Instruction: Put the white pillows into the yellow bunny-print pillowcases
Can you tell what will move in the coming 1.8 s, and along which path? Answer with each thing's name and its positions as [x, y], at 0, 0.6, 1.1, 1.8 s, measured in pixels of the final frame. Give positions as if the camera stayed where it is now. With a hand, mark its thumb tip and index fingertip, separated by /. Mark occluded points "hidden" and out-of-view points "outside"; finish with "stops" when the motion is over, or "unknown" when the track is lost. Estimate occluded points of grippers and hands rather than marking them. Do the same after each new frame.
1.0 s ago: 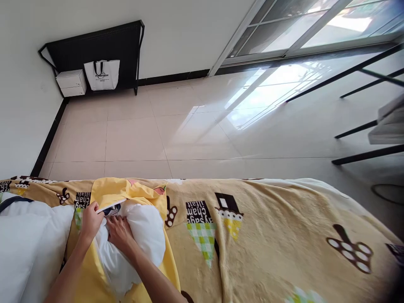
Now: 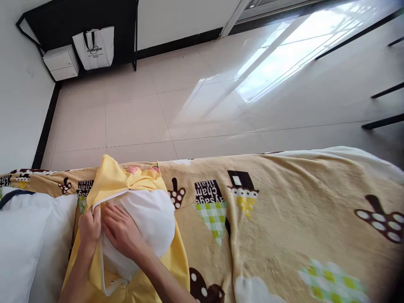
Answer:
yellow bunny-print pillowcase: [126, 236] [131, 232] [130, 227] [127, 229]
white pillow: [136, 231] [120, 235] [121, 235] [130, 231]
left hand: [94, 207]/[100, 211] [117, 188]/[121, 188] [112, 201]/[115, 197] [131, 221]/[131, 208]
right hand: [111, 214]/[103, 204] [123, 225]/[119, 211] [139, 237]/[136, 217] [193, 242]/[195, 224]

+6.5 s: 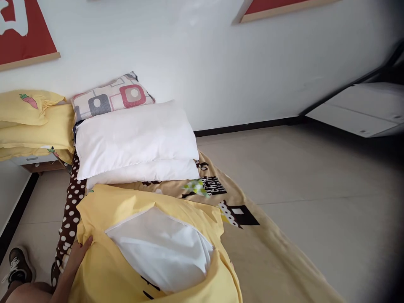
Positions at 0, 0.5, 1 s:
yellow bunny-print pillowcase: [151, 252] [147, 258] [125, 259]
white pillow: [159, 251] [156, 254] [140, 256]
left hand: [92, 234]/[92, 236] [83, 236]/[83, 247] [67, 237]/[68, 252]

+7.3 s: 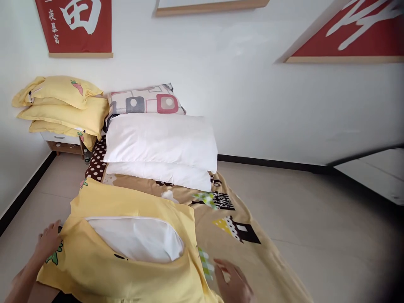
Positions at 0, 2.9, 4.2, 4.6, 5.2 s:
yellow bunny-print pillowcase: hidden [138, 248] [133, 243] [133, 244] [130, 240]

